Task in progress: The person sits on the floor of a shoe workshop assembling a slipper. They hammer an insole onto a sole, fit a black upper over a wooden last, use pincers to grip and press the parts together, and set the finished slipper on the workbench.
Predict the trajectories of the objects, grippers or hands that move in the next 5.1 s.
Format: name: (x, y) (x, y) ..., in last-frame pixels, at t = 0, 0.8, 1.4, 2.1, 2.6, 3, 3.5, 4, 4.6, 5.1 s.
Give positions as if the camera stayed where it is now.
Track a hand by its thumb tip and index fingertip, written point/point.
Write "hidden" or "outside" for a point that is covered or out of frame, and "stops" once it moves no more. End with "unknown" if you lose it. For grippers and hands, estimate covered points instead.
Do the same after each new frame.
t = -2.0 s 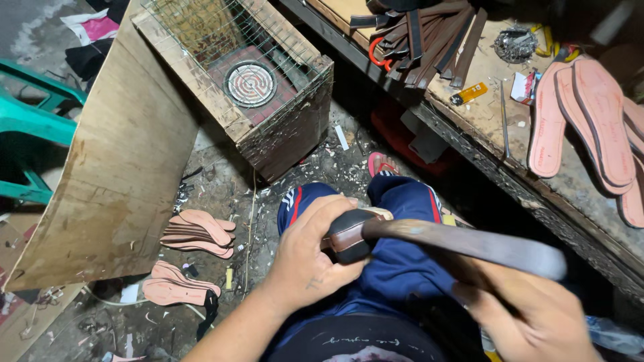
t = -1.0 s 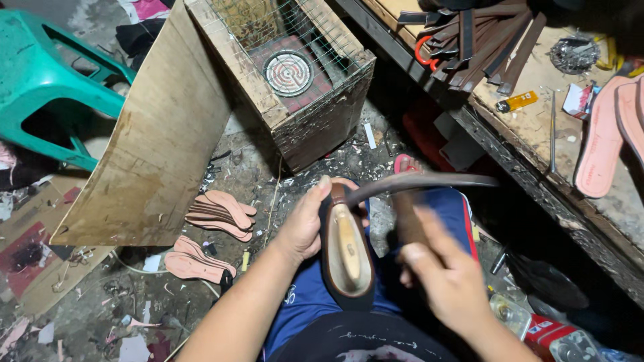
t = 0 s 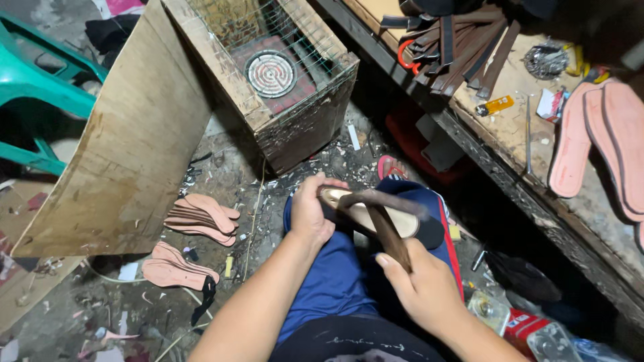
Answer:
black shoe on wooden last: (380, 215) (382, 218) (384, 229) (374, 214) (379, 219) (377, 215) (374, 216) (372, 207) (368, 207) (367, 198)
cobbler's hammer with wooden handle: (390, 236) (480, 270) (447, 226) (452, 275) (484, 259) (476, 261) (461, 250) (442, 253) (466, 253) (466, 243)
left hand: (319, 172)/(332, 179) (381, 229)/(365, 206) (384, 240)/(374, 213) (378, 216)/(357, 199) (381, 229)/(364, 210) (379, 225)/(361, 209) (377, 223)/(359, 208) (379, 206)/(351, 194) (375, 206)/(347, 193) (382, 188)/(352, 179)
right hand: (385, 261)/(399, 246) (460, 273)/(465, 253) (446, 241)/(450, 211) (436, 277)/(437, 252) (472, 270)/(483, 249) (467, 265)/(476, 262) (446, 255)/(455, 244) (436, 259)/(446, 245) (457, 262)/(466, 242) (452, 247)/(460, 230)

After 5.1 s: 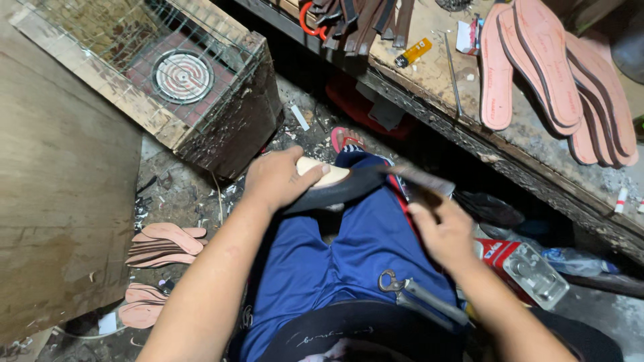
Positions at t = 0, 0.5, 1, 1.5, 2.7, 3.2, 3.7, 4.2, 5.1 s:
black shoe on wooden last: (317, 184) (333, 223) (329, 232) (330, 214) (279, 231) (269, 253) (225, 251) (204, 202) (204, 217)
cobbler's hammer with wooden handle: (427, 200) (420, 218) (389, 219) (423, 233) (372, 233) (394, 284) (323, 204) (311, 191) (404, 141)
left hand: (328, 170)/(298, 168) (325, 252)/(320, 195) (321, 255)/(322, 204) (324, 239)/(319, 193) (320, 253)/(246, 192) (311, 267)/(245, 210) (242, 262)/(223, 211) (144, 148)/(136, 137) (155, 198)/(140, 169)
right hand: (414, 209)/(418, 189) (424, 236)/(427, 203) (393, 237)/(394, 211) (418, 250)/(417, 226) (377, 256)/(377, 211) (374, 285)/(366, 247) (333, 229)/(323, 186) (319, 213)/(320, 173) (415, 170)/(415, 137)

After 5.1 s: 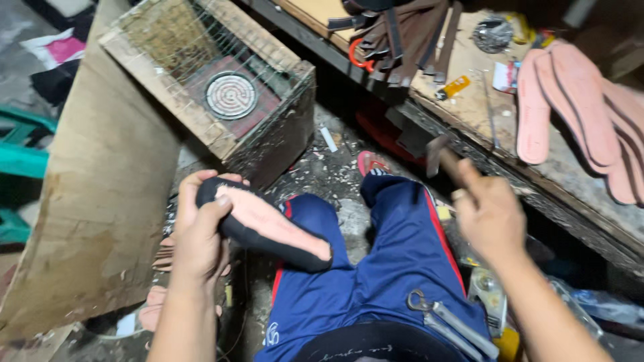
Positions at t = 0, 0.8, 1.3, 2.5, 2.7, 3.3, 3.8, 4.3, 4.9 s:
black shoe on wooden last: (264, 224) (279, 230) (307, 235) (299, 199) (283, 195) (277, 200) (308, 213) (303, 246) (308, 244)
cobbler's hammer with wooden handle: (453, 169) (558, 145) stops
grey-handled metal pincers: (446, 322) (446, 306) (374, 300) (352, 248) (422, 236) (478, 84) (478, 95) stops
left hand: (227, 202)/(214, 175) (247, 208)/(266, 174) (301, 231)/(321, 199) (299, 188)/(314, 171) (276, 172)/(278, 143) (246, 169)/(238, 145) (253, 173)/(273, 159) (286, 196)/(286, 190) (295, 191)/(299, 188)
right hand: (459, 198)/(461, 167) (432, 320)/(438, 289) (354, 288)/(333, 277) (322, 251)/(336, 259) (397, 237)/(402, 242) (456, 87)/(481, 63) (335, 262)/(325, 202) (422, 78)/(430, 60) (438, 42)/(459, 42)

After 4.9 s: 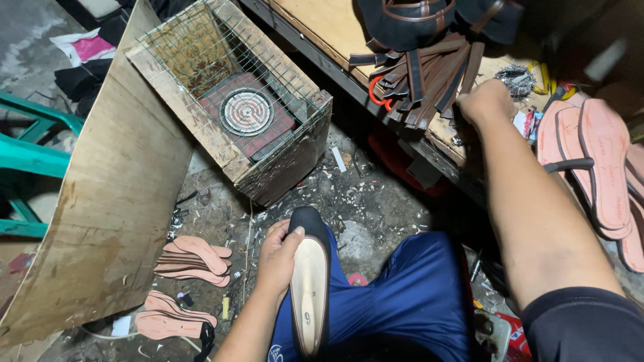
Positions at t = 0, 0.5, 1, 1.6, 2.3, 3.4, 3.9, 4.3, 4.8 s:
black shoe on wooden last: (309, 282) (311, 285) (307, 277) (307, 277) (317, 269) (369, 322) (363, 288) (377, 275) (363, 269)
black strap with brown edging: (469, 80) (438, 135) (359, 253) (318, 251) (320, 264) (366, 316) (362, 282) (359, 265) (355, 245)
left hand: (301, 227)/(304, 222) (321, 232)/(310, 210) (357, 262)/(367, 259) (261, 255)/(264, 261) (287, 276)/(293, 273) (328, 302)/(390, 317) (332, 281)/(348, 261) (372, 289)/(361, 233) (371, 289)/(350, 231)
right hand: (455, 92)/(476, 93) (421, 180)/(430, 174) (363, 246)/(352, 236) (375, 240)/(372, 236) (357, 261)/(342, 259) (399, 322)/(388, 314) (400, 308)/(389, 278) (366, 314)/(354, 300) (369, 242)/(365, 237)

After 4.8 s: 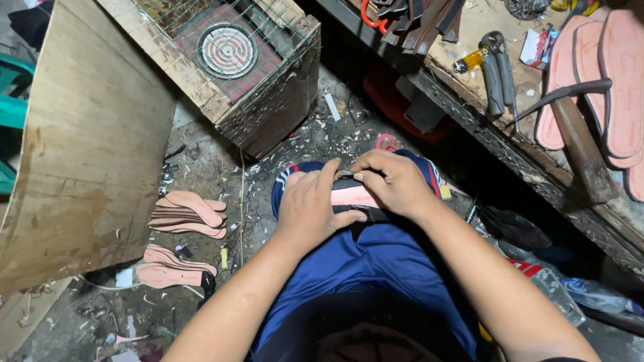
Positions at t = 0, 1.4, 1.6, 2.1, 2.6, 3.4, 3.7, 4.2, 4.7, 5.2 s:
cobbler's hammer with wooden handle: (579, 141) (579, 141) (579, 141) (579, 141) (579, 141) (579, 141) (579, 141) (579, 141) (572, 132) (563, 132)
black strap with brown edging: (345, 177) (349, 185) (348, 186) (356, 187) (355, 194) stops
left hand: (363, 222)/(340, 162) (362, 218)/(346, 179) (361, 219)/(344, 181) (363, 217)/(357, 194) (349, 220)/(346, 210) (347, 217)/(343, 207) (348, 215)/(341, 209) (345, 209)/(346, 187) (344, 201)/(344, 187) (343, 199)/(346, 188)
right hand: (360, 175)/(355, 170) (367, 190)/(360, 182) (369, 191)/(358, 182) (372, 200)/(360, 191) (373, 208)/(360, 195) (364, 219)/(361, 197) (364, 218)/(360, 197) (356, 209)/(358, 198) (552, 144)/(565, 128) (551, 152)/(545, 144)

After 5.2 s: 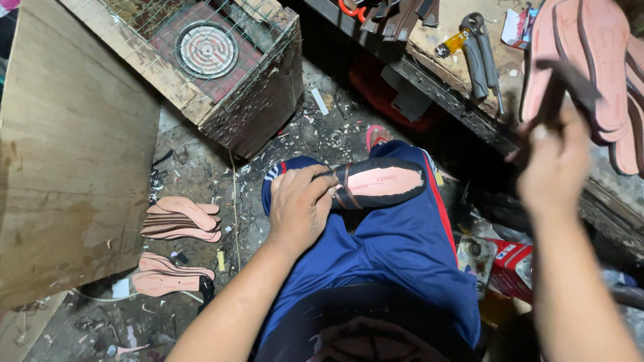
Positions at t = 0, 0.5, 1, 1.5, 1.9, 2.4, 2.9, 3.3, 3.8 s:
black shoe on wooden last: (349, 186) (349, 183) (345, 188) (349, 183) (362, 185) (337, 200) (350, 200) (347, 210) (326, 164)
cobbler's hammer with wooden handle: (548, 109) (382, 209) (408, 199) (389, 208) (482, 152) (624, 82) (613, 91) stops
black strap with brown edging: (344, 186) (342, 176) (341, 182) (341, 175) (341, 184) (341, 196) (351, 199) (347, 192) (327, 152)
left hand: (333, 192)/(335, 180) (347, 207)/(327, 170) (348, 209)/(322, 166) (347, 208)/(322, 164) (363, 219)/(356, 158) (318, 197)/(362, 193) (334, 206)/(370, 201) (320, 195)/(369, 211) (312, 161)/(325, 142)
right hand: (537, 130)/(532, 122) (375, 224)/(374, 204) (400, 221)/(397, 201) (393, 232)/(391, 199) (475, 176)/(494, 139) (601, 100)/(631, 80) (408, 206)/(403, 183) (373, 203)/(369, 203) (356, 237)/(348, 204)

